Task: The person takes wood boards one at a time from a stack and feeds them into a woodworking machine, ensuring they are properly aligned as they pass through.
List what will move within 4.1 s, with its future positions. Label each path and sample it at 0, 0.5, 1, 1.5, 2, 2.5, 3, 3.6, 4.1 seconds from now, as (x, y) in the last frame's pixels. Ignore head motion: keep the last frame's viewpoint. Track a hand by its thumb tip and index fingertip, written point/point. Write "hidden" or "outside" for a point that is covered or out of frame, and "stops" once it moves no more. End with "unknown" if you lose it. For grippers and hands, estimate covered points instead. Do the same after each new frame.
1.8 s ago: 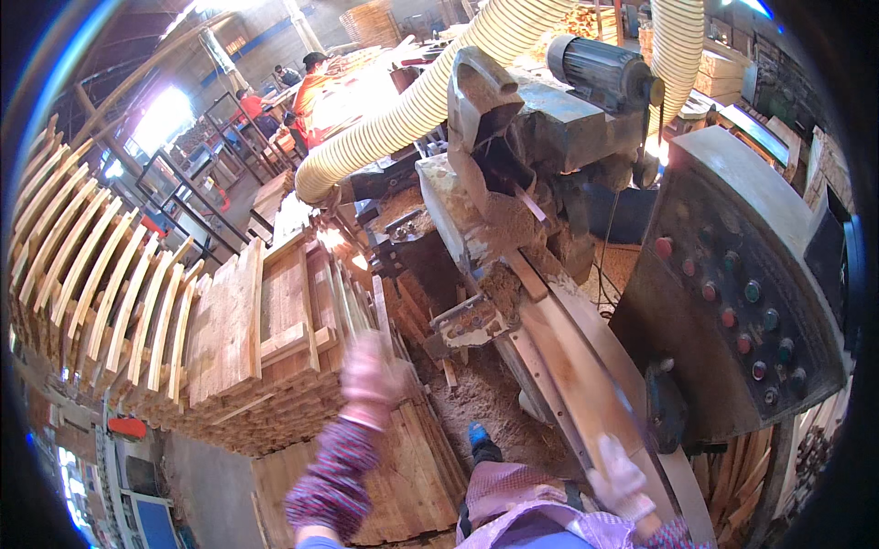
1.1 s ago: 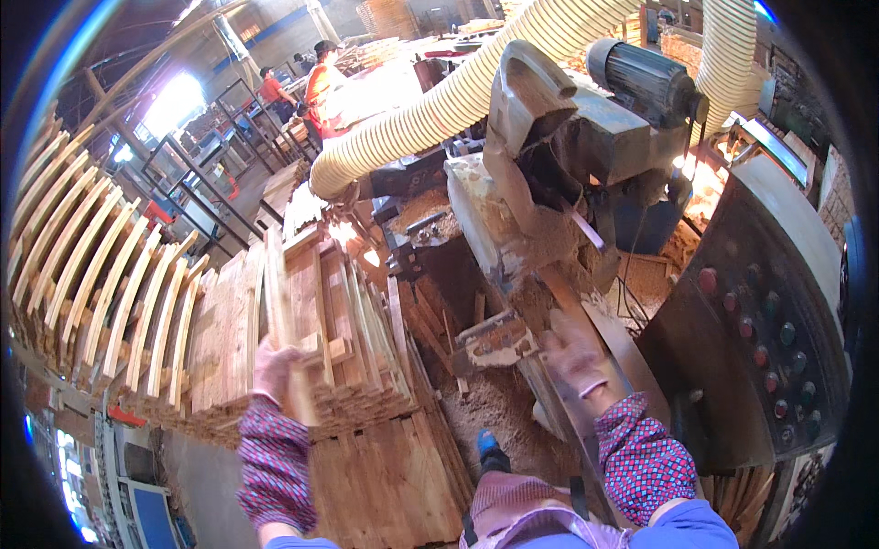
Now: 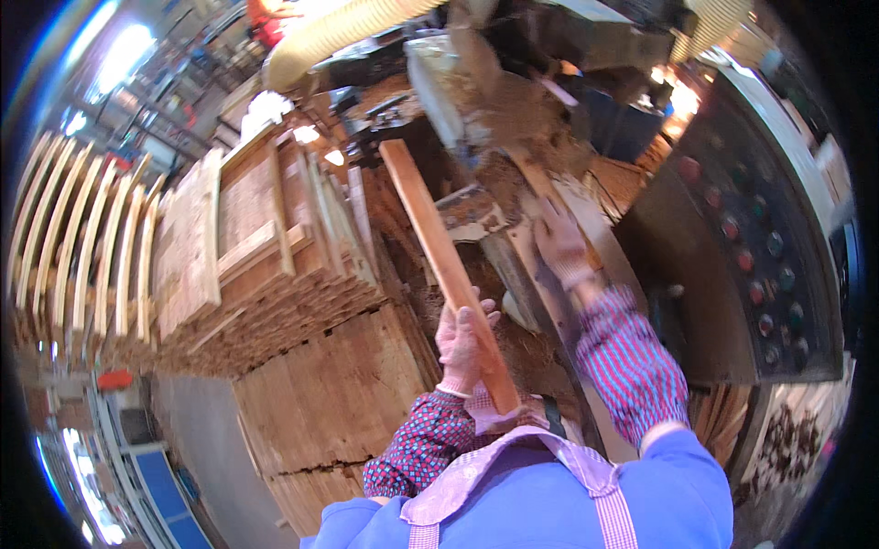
wooden board: (547, 196) (527, 158) hidden hidden hidden hidden hidden hidden hidden
wooden board: (450, 274) (601, 309) (542, 184) (571, 222) (571, 222) hidden hidden hidden hidden
wooden board: hidden (215, 218) (207, 209) (497, 277) (618, 370) (570, 228) (546, 188) hidden hidden
wooden board: hidden hidden (199, 218) (447, 284) (451, 298) (452, 271) (460, 246) (569, 235) (538, 183)
left hand: (466, 309)/(465, 290) (283, 220)/(247, 197) (221, 251)/(217, 255) (479, 329)/(478, 309) (471, 343)/(465, 335) (478, 333)/(475, 324) (494, 294)/(489, 278) (218, 246)/(181, 232) (219, 274)/(188, 251)
right hand: (538, 221)/(542, 199) (610, 421)/(628, 390) (557, 220)/(558, 194) (517, 393)/(546, 335) (618, 477)/(646, 444) (590, 302)/(593, 279) (525, 290)/(528, 258) (591, 314)/(596, 286) (514, 231)/(514, 205)

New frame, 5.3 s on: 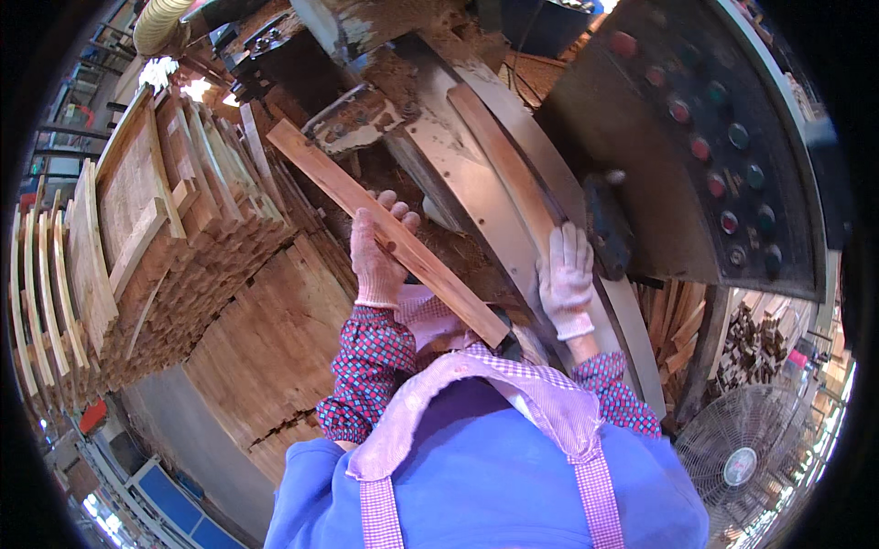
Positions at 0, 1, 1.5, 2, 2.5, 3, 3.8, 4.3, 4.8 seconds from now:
wooden board: (387, 233) (525, 198) (445, 63) hidden hidden hidden hidden hidden hidden
wooden board: hidden (83, 247) (93, 229) (240, 196) (477, 131) (436, 70) hidden hidden hidden
wooden board: hidden hidden (82, 241) (212, 221) (352, 189) (358, 151) (434, 68) (399, 57) hidden
wooden board: hidden hidden hidden hidden hidden hidden (88, 241) (269, 180) (484, 143)
wooden board: hidden hidden hidden hidden hidden hidden (76, 253) (219, 185) (346, 199)
left hand: (358, 212)/(373, 197) (175, 225)/(127, 230) (110, 275)/(91, 271) (307, 252)/(320, 222) (402, 244)/(410, 233) (466, 241)/(449, 211) (104, 288)/(93, 283) (321, 251)/(315, 220) (375, 241)/(380, 223)
right hand: (544, 261)/(557, 232) (556, 297)/(562, 267) (461, 90)/(454, 66) (351, 317)/(349, 227) (518, 215)/(523, 187) (458, 283)/(459, 225) (464, 100)/(460, 76) (355, 321)/(371, 227) (520, 227)/(537, 194)

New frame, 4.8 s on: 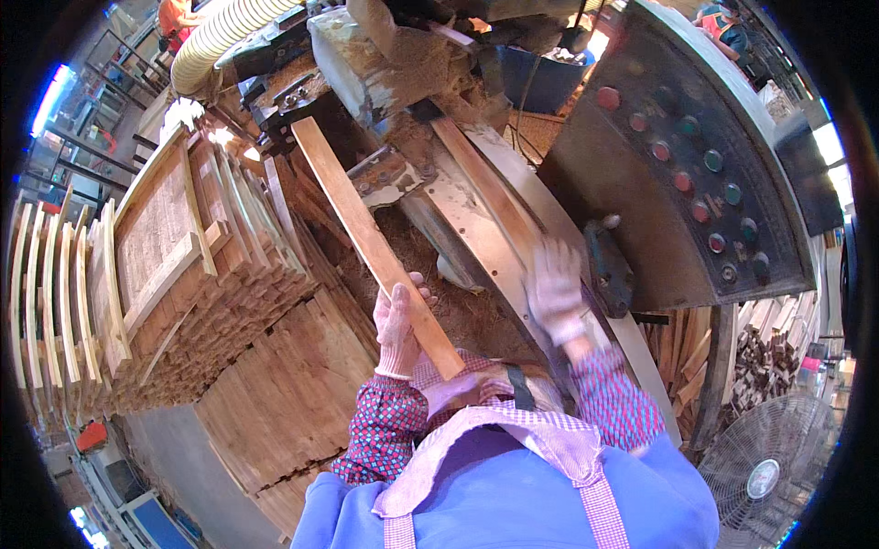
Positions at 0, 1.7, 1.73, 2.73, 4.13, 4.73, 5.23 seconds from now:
wooden board: (375, 247) (419, 118) (419, 118) hidden hidden hidden hidden
wooden board: hidden (168, 249) (191, 247) (468, 154) hidden hidden hidden
wooden board: hidden (145, 244) (162, 247) (349, 244) (428, 126) hidden hidden
wooden board: hidden hidden hidden hidden (201, 274) (486, 193) (450, 137)
wooden board: hidden hidden hidden hidden (203, 280) (371, 277) (404, 226)
left hand: (400, 287)/(403, 273) (187, 281)/(193, 273) (209, 279)/(215, 269) (403, 273)/(405, 269) (260, 312)/(260, 284) (404, 307)/(409, 296) (453, 281)/(440, 259)
right hand: (529, 276)/(544, 244) (364, 248)/(363, 216) (355, 271)/(354, 230) (463, 205)/(461, 178) (374, 326)/(366, 270) (540, 275)/(539, 249) (476, 334)/(471, 277)

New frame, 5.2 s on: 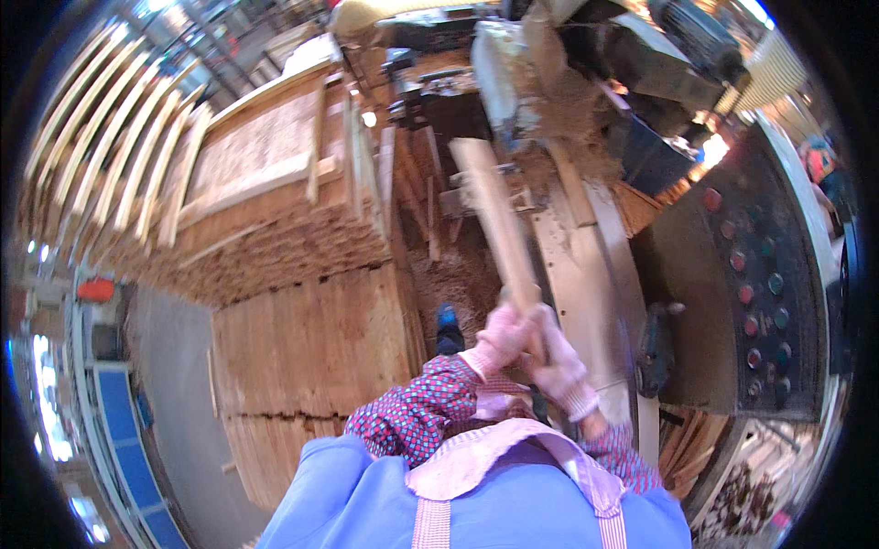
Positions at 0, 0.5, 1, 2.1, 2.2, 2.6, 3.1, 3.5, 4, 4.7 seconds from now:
wooden board: (504, 240) (581, 222) (562, 172) hidden hidden hidden hidden hidden hidden hidden
wooden board: hidden (175, 183) (186, 161) (590, 233) (587, 204) (568, 176) hidden hidden hidden hidden
wooden board: hidden hidden (175, 166) (505, 277) (503, 261) (522, 248) (584, 209) (573, 190) hidden hidden
wooden board: (243, 187) (243, 187) (243, 187) (243, 187) (243, 187) (243, 187) (243, 191) (259, 294) (542, 246) (579, 198)
wooden board: hidden hidden hidden hidden hidden hidden (242, 203) (253, 306) (436, 246) (460, 229)
left hand: (526, 306)/(520, 283) (214, 188)/(195, 169) (178, 207)/(168, 197) (514, 317)/(512, 311) (509, 305)/(508, 297) (515, 297)/(495, 261) (261, 178)/(230, 205) (270, 313)/(245, 297) (489, 318)/(441, 262) (514, 301)/(470, 256)
right hand: (525, 361)/(541, 309) (601, 301)/(608, 279) (558, 230)/(556, 213) (594, 309)/(603, 287) (588, 254)/(594, 234) (540, 363)/(563, 314) (592, 282)/(602, 258) (530, 236)/(528, 217) (554, 379)/(566, 342) (547, 276)/(551, 246)

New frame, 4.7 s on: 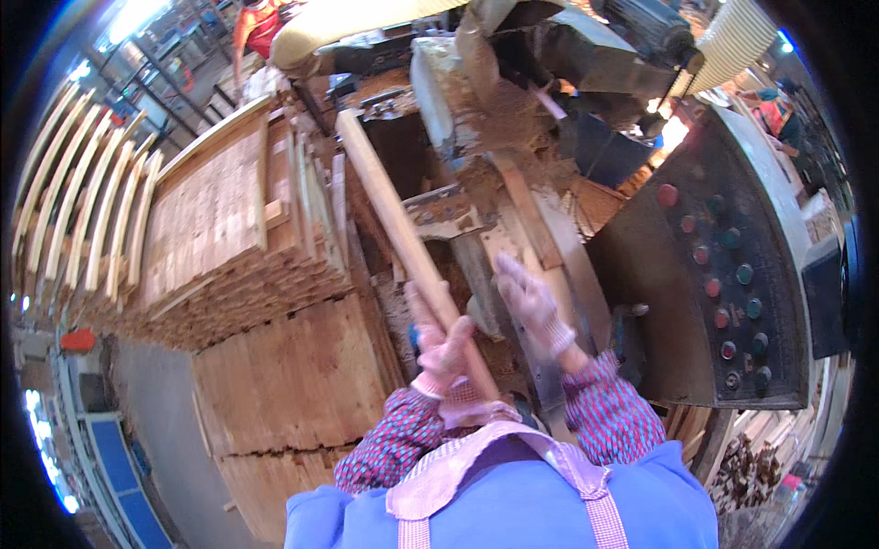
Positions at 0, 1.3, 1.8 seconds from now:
wooden board: (412, 254) (518, 188) hidden
wooden board: (213, 135) (220, 154) (232, 194)
left hand: (467, 324)/(420, 284) (251, 134)/(243, 142) (232, 204)/(239, 202)
right hand: (501, 293)/(502, 262) (502, 278)/(503, 262) (444, 267)/(440, 253)

